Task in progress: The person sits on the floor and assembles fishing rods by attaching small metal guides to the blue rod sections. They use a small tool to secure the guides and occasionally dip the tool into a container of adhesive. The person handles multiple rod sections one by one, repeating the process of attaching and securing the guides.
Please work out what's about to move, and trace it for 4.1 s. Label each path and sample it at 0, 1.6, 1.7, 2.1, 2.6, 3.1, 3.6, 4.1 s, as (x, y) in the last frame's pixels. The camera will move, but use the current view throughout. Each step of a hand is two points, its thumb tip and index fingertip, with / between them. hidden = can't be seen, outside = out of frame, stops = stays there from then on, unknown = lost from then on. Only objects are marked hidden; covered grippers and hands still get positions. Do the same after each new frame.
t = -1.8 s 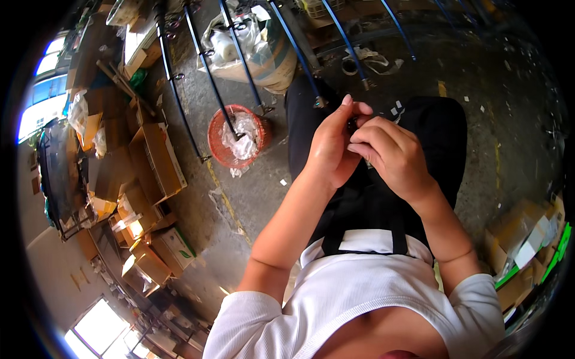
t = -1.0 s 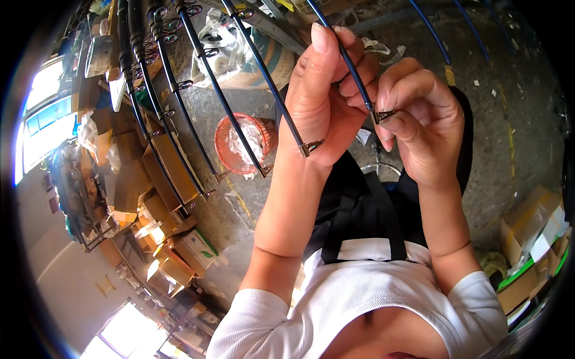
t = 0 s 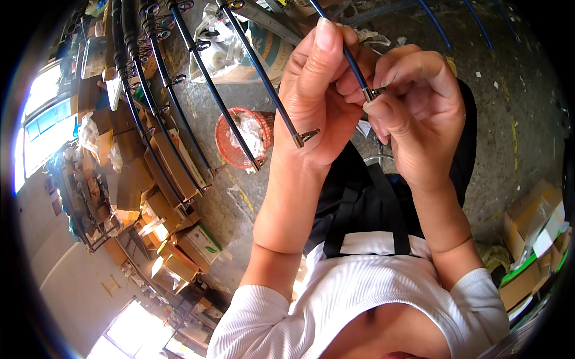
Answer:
blue fishing rod: (342, 45) (388, 5) (389, 4) (391, 9) (391, 6) (358, 2) stops
blue fishing rod: (436, 22) (436, 22) (436, 22) (436, 22) (436, 22) (436, 22) (436, 22) (416, 2)
small metal tip guide: (374, 93) (443, 72) (442, 71) (438, 72) (430, 57) (389, 56) stops
left hand: (307, 25)/(350, 44) outside outside outside outside/(411, 5) (389, 46)/(413, 57) outside/(425, 23) outside
right hand: (373, 108)/(394, 75) (438, 84)/(453, 68) (437, 82)/(452, 67) (436, 82)/(447, 67) (443, 61)/(439, 39) (406, 94)/(412, 79) (467, 81)/(473, 69) (467, 76)/(474, 59)

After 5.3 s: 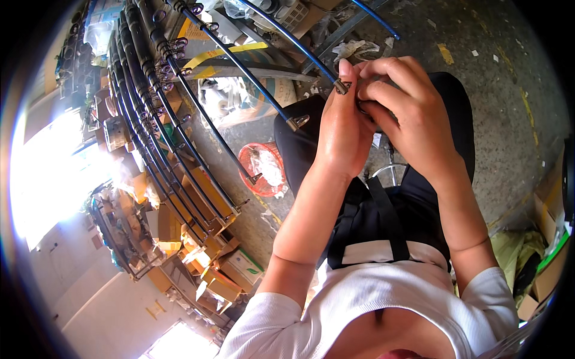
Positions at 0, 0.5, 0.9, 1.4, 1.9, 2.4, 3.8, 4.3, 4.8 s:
blue fishing rod: (293, 39) (293, 39) (293, 39) (293, 39) (293, 39) (293, 39) (312, 47) stops
blue fishing rod: (376, 16) (341, 8) (337, 4) (334, 1) outside outside stops
small metal tip guide: (342, 87) (342, 87) (342, 87) (342, 87) (342, 87) (342, 87) (363, 109) (363, 110) (367, 99)
small metal tip guide: hidden (412, 72) (410, 66) (404, 59) (397, 48) (387, 52) stops
left hand: (337, 64)/(376, 68) (305, 14)/(353, 17) outside outside outside (245, 44)/(300, 27) (268, 41)/(312, 36) (273, 41)/(313, 34) (277, 41)/(314, 32)
right hand: (374, 101)/(374, 93) (413, 75)/(426, 63) (411, 70)/(421, 57) (414, 62)/(416, 50) (415, 45)/(406, 26) (371, 109)/(355, 80) (359, 109)/(360, 95) (359, 109)/(360, 96) unknown

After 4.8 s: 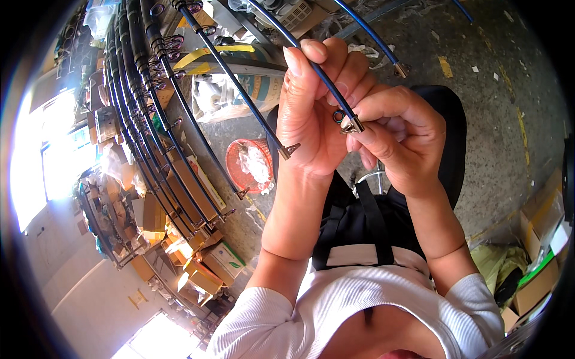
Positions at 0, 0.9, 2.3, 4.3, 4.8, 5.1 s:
blue fishing rod: (310, 59) (226, 3) stops
left hand: (276, 55)/(316, 52) (335, 109)/(342, 98) (282, 200)/(287, 201) (286, 192)/(291, 192) stops

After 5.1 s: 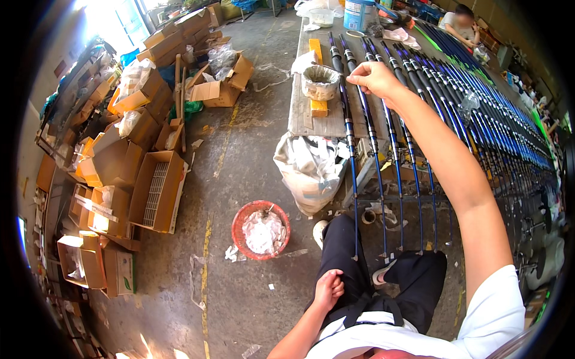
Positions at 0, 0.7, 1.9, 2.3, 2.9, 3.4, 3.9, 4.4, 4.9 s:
blue fishing rod: hidden hidden (493, 195) (493, 195) (491, 205) (494, 208) (491, 209) stops
thin metal glue spatula: (338, 76) hidden (527, 234) (500, 249) (488, 235) (485, 235) stops
left hand: (334, 272)/(340, 274) (329, 273)/(333, 273) (402, 279)/(407, 279) (445, 246)/(450, 248) (476, 203)/(481, 208) (485, 207)/(485, 213) stops
right hand: (348, 76)/(351, 79) (506, 151)/(501, 146) (528, 241)/(528, 237) (502, 256)/(502, 254) (491, 237)/(492, 234) stops

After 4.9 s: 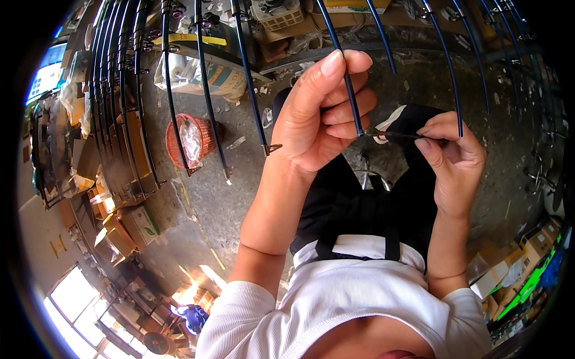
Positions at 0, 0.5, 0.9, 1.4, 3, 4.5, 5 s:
blue fishing rod: (343, 63) (339, 63) outside stops
blue fishing rod: (383, 36) (383, 36) (383, 36) (375, 29) (355, 6) stops
blue fishing rod: (449, 65) (449, 65) (449, 65) (449, 65) (449, 65) (430, 69) (414, 57)
blue fishing rod: (477, 54) (477, 54) (477, 54) (477, 54) (477, 54) (477, 54) (470, 64)
thin metal glue spatula: (400, 135) (408, 129) (421, 119) (407, 99) (430, 137) (441, 138) (477, 126)
left hand: (320, 59)/(356, 64) (304, 51)/(350, 50) (323, 37)/(365, 38) (336, 10)/(377, 27) (375, 38)/(405, 49) (419, 52)/(447, 67) (427, 45)/(453, 62)
right hand: (417, 140)/(427, 136) (423, 139)/(430, 132) (429, 137)/(436, 128) (419, 121)/(426, 110) (438, 146)/(442, 141) (456, 145)/(464, 140) (483, 142)/(486, 138)

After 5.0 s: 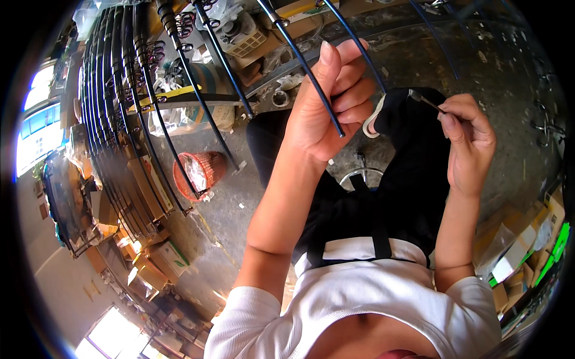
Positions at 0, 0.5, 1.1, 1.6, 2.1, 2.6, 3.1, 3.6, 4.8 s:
blue fishing rod: (358, 43) (352, 45) (354, 46) (353, 50) (326, 26) stops
blue fishing rod: (437, 36) (437, 36) (437, 36) (437, 36) (422, 28) (423, 25) (423, 26) (427, 28) (377, 11)
thin metal glue spatula: (429, 102) (412, 101) (411, 102) (410, 103) (465, 94) (442, 92) (446, 89) hidden (446, 101)
left hand: (315, 47)/(357, 46) (321, 32)/(358, 44) (331, 33)/(365, 41) (332, 38)/(365, 27) (381, 32)/(411, 38) (404, 24)/(421, 43) (404, 25)/(424, 40) (404, 29)/(428, 29) (370, 42)/(387, 40)
right hand: (442, 118)/(444, 112) (433, 109)/(436, 102) (433, 110)/(436, 104) (431, 112)/(433, 106) (473, 106)/(478, 100) (458, 101)/(462, 95) (460, 100)/(465, 94) unknown

